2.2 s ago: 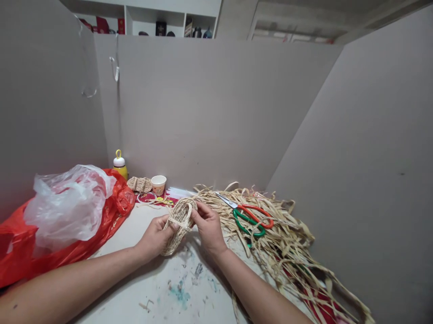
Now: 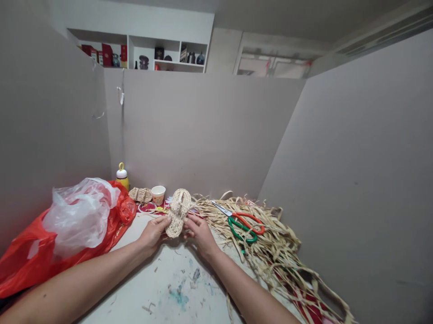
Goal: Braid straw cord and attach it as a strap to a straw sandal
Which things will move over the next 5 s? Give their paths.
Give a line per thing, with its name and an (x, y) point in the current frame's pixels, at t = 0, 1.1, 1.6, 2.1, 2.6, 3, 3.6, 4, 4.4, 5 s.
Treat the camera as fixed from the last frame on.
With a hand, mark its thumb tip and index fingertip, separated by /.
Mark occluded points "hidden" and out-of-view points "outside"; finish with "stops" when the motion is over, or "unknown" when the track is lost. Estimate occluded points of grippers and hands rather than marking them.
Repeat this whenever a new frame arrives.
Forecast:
small woven straw sandal: (178, 213) (179, 212) (185, 210) (186, 210) (184, 211) (187, 211) (177, 214) (171, 207) stops
left hand: (174, 218)/(177, 222) (169, 222)/(170, 226) (172, 229)/(172, 229) (171, 231)/(171, 226) (173, 235)/(176, 227) (170, 224)/(166, 230) (170, 219)/(171, 225) (168, 215)/(168, 221) (172, 223)/(172, 224) (172, 222)/(173, 223)
right hand: (184, 218)/(181, 219) (178, 222)/(180, 225) (182, 219)/(184, 225) (183, 220)/(186, 225) (181, 220)/(183, 225) (183, 219)/(187, 225) (176, 224)/(177, 226) (175, 224)/(176, 234) (175, 225)/(176, 237) (172, 228)/(176, 240)

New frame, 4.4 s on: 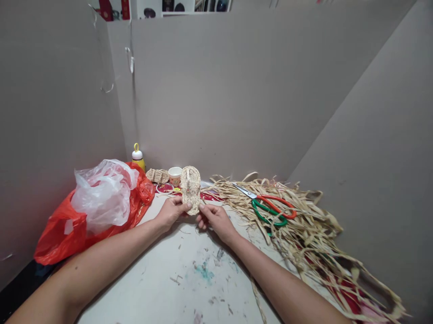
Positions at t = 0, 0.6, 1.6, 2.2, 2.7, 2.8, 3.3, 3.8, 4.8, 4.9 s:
small woven straw sandal: (191, 190) (191, 189) (195, 192) (191, 190) (192, 190) (193, 192) (192, 195) (197, 206) (210, 217) (209, 215)
long twisted straw cord: (258, 299) (258, 299) (258, 299) (258, 299) (258, 299) (258, 299) (258, 299) outside outside outside
left hand: (195, 205)/(194, 205) (195, 204)/(195, 204) (198, 206)/(200, 207) (196, 204)/(195, 205) (197, 206)/(197, 207) (198, 209)/(198, 207) (197, 207)/(197, 206) (201, 218)/(201, 209) (209, 226)/(212, 221) (208, 224)/(211, 219)
right hand: (198, 207)/(198, 219) (196, 210)/(199, 221) (205, 201)/(205, 214) (197, 209)/(200, 218) (199, 207)/(200, 216) (199, 207)/(201, 214) (201, 205)/(201, 215) (207, 169)/(212, 176) (262, 242)/(259, 243) (267, 223)/(263, 227)

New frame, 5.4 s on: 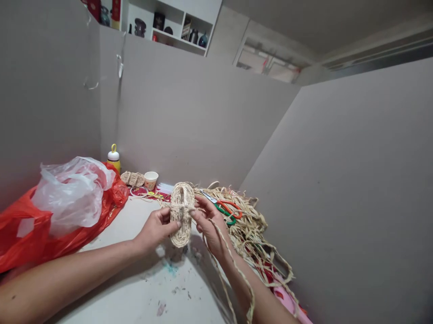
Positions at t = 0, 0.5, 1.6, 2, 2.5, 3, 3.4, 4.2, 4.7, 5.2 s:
small woven straw sandal: (181, 214) (193, 216) (190, 224) (171, 216) stops
long twisted straw cord: (246, 283) (237, 278) (236, 277) (233, 282) outside (244, 178) (236, 256) (221, 249) (214, 254) (218, 256)
left hand: (184, 225)/(186, 215) (186, 227)/(191, 217) (180, 207)/(176, 209) (164, 192)/(161, 187) (216, 225)/(206, 241) (176, 184)/(171, 194) (175, 192)/(172, 186) (203, 216)/(205, 221) (196, 204)/(195, 203) (195, 200)/(194, 206)
right hand: (193, 212)/(196, 199) (190, 218)/(190, 209) (187, 229)/(182, 214) (203, 211)/(202, 206) (225, 182)/(221, 174) (265, 180)/(258, 174) (288, 185)/(279, 174) (220, 187)/(218, 182) (199, 223)/(202, 229) (214, 213)/(211, 217)

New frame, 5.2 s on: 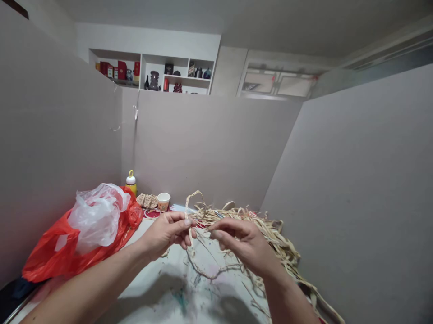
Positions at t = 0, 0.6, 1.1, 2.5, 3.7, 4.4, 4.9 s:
small woven straw sandal: (172, 236) (172, 236) (172, 236) (172, 236) (163, 233) (176, 217) (181, 216)
long twisted straw cord: (206, 275) (208, 274) (203, 271) (202, 269) (203, 265) (232, 263) (231, 261)
left hand: (193, 221)/(195, 227) (199, 238)/(199, 240) (193, 223)/(191, 226) (189, 217)/(186, 215) (166, 222)/(164, 220) (174, 212)/(172, 206) (181, 220)/(177, 207)
right hand: (211, 235)/(210, 239) (203, 232)/(196, 228) (197, 237)/(192, 224) (201, 233)/(195, 225) (195, 229)/(194, 232) (185, 238)/(182, 236) (189, 234)/(186, 225)

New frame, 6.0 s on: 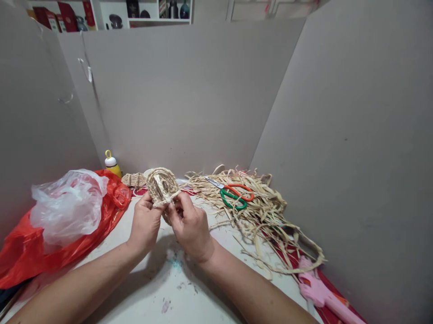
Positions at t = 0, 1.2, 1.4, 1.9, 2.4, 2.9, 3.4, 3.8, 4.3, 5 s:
small woven straw sandal: (162, 189) hidden hidden hidden (153, 220) stops
long twisted straw cord: (222, 225) (193, 240) (194, 241) (191, 243) (189, 241) (183, 248) (188, 253) (189, 250) (190, 245) (199, 245)
woven straw sandal with two cross straps: (134, 179) (134, 179) (134, 179) (134, 179) (134, 179) (134, 179) (134, 179) (134, 179) (145, 178) (175, 174)
left hand: (171, 200)/(166, 191) (182, 216)/(180, 229) (180, 216)/(183, 227) (180, 218)/(185, 229) (172, 204)/(174, 206) (173, 200)/(175, 199) (176, 201)/(176, 208) (133, 174)/(130, 173) unknown
right hand: (172, 206)/(170, 203) (189, 215)/(183, 209) (189, 216)/(184, 215) (188, 220)/(185, 221) (190, 206)/(187, 206) (187, 207)/(184, 208) (187, 209)/(191, 217) (194, 200)/(196, 208) (196, 192)/(197, 196) (198, 180)/(196, 175)

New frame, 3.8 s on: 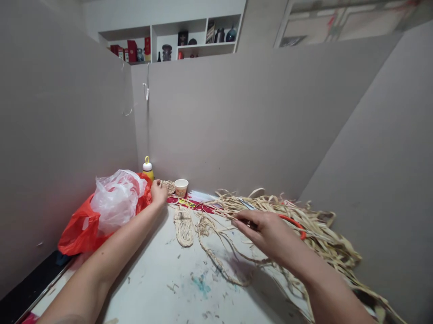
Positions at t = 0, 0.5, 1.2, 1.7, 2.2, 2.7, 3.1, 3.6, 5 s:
long twisted straw cord: (225, 274) (227, 269) (243, 272) (245, 282) (232, 275) (228, 273) (231, 273) (253, 295) (274, 310)
woven straw sandal with two cross straps: (168, 186) (182, 187) (225, 189) (241, 201) (241, 209) (240, 208) (236, 213) (235, 233) (256, 247)
right hand: (235, 220)/(236, 229) (238, 212)/(238, 216) (247, 200)/(242, 194) (257, 211)/(271, 227) (263, 231)/(268, 242) (258, 225)/(271, 234) (240, 246)/(238, 249) (259, 219)/(254, 221) (268, 219)/(252, 222)

